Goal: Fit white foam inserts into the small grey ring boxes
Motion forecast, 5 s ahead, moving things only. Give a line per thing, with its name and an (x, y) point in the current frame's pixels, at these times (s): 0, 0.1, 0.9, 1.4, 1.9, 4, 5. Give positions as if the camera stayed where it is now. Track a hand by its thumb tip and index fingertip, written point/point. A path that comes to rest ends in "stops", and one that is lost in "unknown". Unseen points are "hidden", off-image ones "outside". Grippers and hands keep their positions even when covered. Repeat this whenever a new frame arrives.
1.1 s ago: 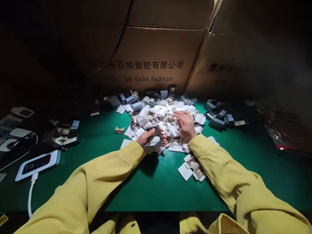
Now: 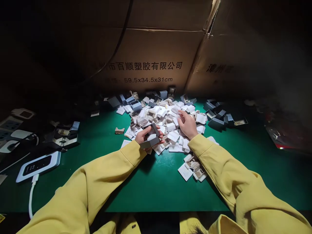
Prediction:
grey ring box: (151, 138) (151, 138) (153, 139) (153, 139) (150, 138) hidden (145, 135)
white foam insert: (181, 118) (182, 118) (174, 122) (167, 126) (166, 128) (156, 128) (160, 129)
right hand: (179, 118)/(178, 112) (181, 117)/(179, 111) (171, 122)/(172, 112) (175, 122)/(177, 114) (172, 124)/(175, 116) (161, 138)/(158, 124) (163, 134)/(162, 121)

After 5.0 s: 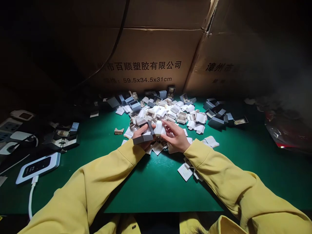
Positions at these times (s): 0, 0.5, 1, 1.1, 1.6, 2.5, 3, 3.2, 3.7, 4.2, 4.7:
grey ring box: (144, 135) (145, 137) (147, 139) (147, 139) (151, 140) (150, 138) (150, 135) stops
white foam insert: (159, 129) (159, 129) (159, 130) (159, 130) (160, 129) (160, 128) (160, 128) (158, 132) (157, 130) (155, 134) (154, 132)
left hand: (148, 124)/(153, 124) (147, 125)/(153, 126) (149, 126)/(156, 128) (149, 126)/(156, 127) (154, 129)/(158, 127) (156, 134)/(154, 128) (157, 140)/(154, 130) (156, 141)/(154, 129) (158, 143)/(154, 129) (158, 141)/(153, 128) (157, 138)/(152, 128)
right hand: (162, 134)/(161, 121) (162, 136)/(159, 123) (160, 137)/(159, 123) (160, 137)/(159, 123) (162, 135)/(160, 124) (161, 135)/(161, 123) (160, 136)/(160, 123) (159, 140)/(157, 126) (158, 138)/(157, 127) (157, 142)/(155, 129) (156, 143)/(156, 137)

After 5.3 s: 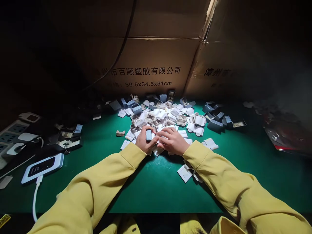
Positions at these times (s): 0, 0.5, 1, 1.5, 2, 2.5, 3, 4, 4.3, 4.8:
white foam insert: (154, 136) (158, 138) (160, 141) (157, 140) (153, 139) stops
left hand: (158, 137)/(153, 130) (160, 140)/(155, 131) (160, 141)/(156, 132) (159, 140)/(155, 131) (154, 135)/(152, 129) (151, 133)/(151, 129) (150, 132)/(151, 130) (144, 129)/(148, 128) (146, 129)/(150, 128) (147, 130)/(150, 129)
right hand: (159, 144)/(156, 139) (157, 143)/(155, 135) (157, 145)/(154, 138) (156, 145)/(155, 139) (156, 145)/(152, 139) (159, 144)/(151, 142) (160, 147)/(152, 145) (159, 143)/(153, 140) (158, 144)/(154, 143) (160, 140)/(156, 142)

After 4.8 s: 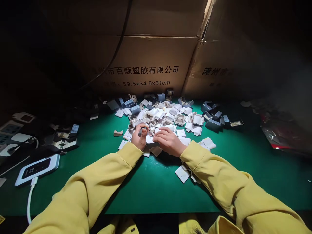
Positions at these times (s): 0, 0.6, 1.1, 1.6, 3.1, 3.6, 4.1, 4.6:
grey ring box: (142, 133) (143, 134) (146, 141) (153, 141) (159, 137) (165, 128) (216, 125) (228, 128)
white foam insert: (150, 139) (150, 140) (150, 138) (158, 135) hidden hidden hidden hidden
left hand: (145, 130)/(148, 129) (147, 131)/(150, 130) (138, 125)/(151, 123) (150, 131)/(158, 131) (158, 143)/(159, 127) (163, 137)/(164, 120) (219, 135)/(219, 119) (233, 133)/(235, 120)
right hand: (158, 140)/(154, 142) (156, 144)/(151, 144) (159, 139)/(155, 140) (162, 136)/(157, 135) (160, 137)/(161, 132) (162, 135)/(162, 128) (209, 132)/(207, 123) (217, 130)/(220, 118)

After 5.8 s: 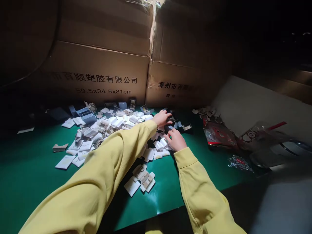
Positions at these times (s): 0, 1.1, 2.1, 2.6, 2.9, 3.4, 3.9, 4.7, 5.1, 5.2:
grey ring box: (89, 119) (93, 120) (119, 136) (118, 135) (119, 135) (117, 132) (117, 133) (127, 144) (128, 143) (129, 142)
white foam insert: hidden hidden hidden hidden hidden (122, 155) (130, 145) (134, 139) stops
left hand: (172, 123)/(172, 115) (97, 121)/(97, 116) (123, 144)/(123, 137) (120, 141)/(120, 134) (121, 141)/(120, 134) (118, 138)/(116, 131) (119, 138)/(117, 131) (126, 153)/(132, 145) (127, 150)/(128, 145) (127, 148)/(128, 143)
right hand: (165, 135)/(167, 140) (159, 141)/(159, 142) (138, 135)/(138, 132) (142, 136)/(139, 131) (140, 140)/(137, 131) (121, 164)/(120, 163) (128, 155)/(128, 155) (132, 140)/(136, 136) (133, 140)/(134, 142) (135, 139)/(134, 139)

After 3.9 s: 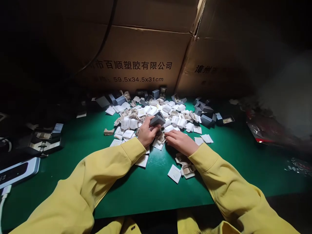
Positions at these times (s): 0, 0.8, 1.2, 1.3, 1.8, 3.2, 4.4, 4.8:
grey ring box: (157, 120) (169, 132) (169, 131) stops
white foam insert: (167, 133) (175, 127) (175, 128) (175, 126) (177, 129) (169, 131) (169, 132) (168, 134)
left hand: (159, 125)/(156, 119) (167, 140)/(172, 133) (166, 137)/(167, 132) (165, 135)/(166, 131) (166, 137)/(170, 130) (167, 131)/(168, 133) (168, 133)/(161, 131) (166, 135)/(163, 130)
right hand: (167, 142)/(165, 142) (175, 128)/(176, 124) (174, 128)/(173, 130) (176, 127)/(173, 127) (175, 131)/(174, 127) (175, 131)/(170, 130) (173, 134)/(169, 134) (172, 135)/(169, 136)

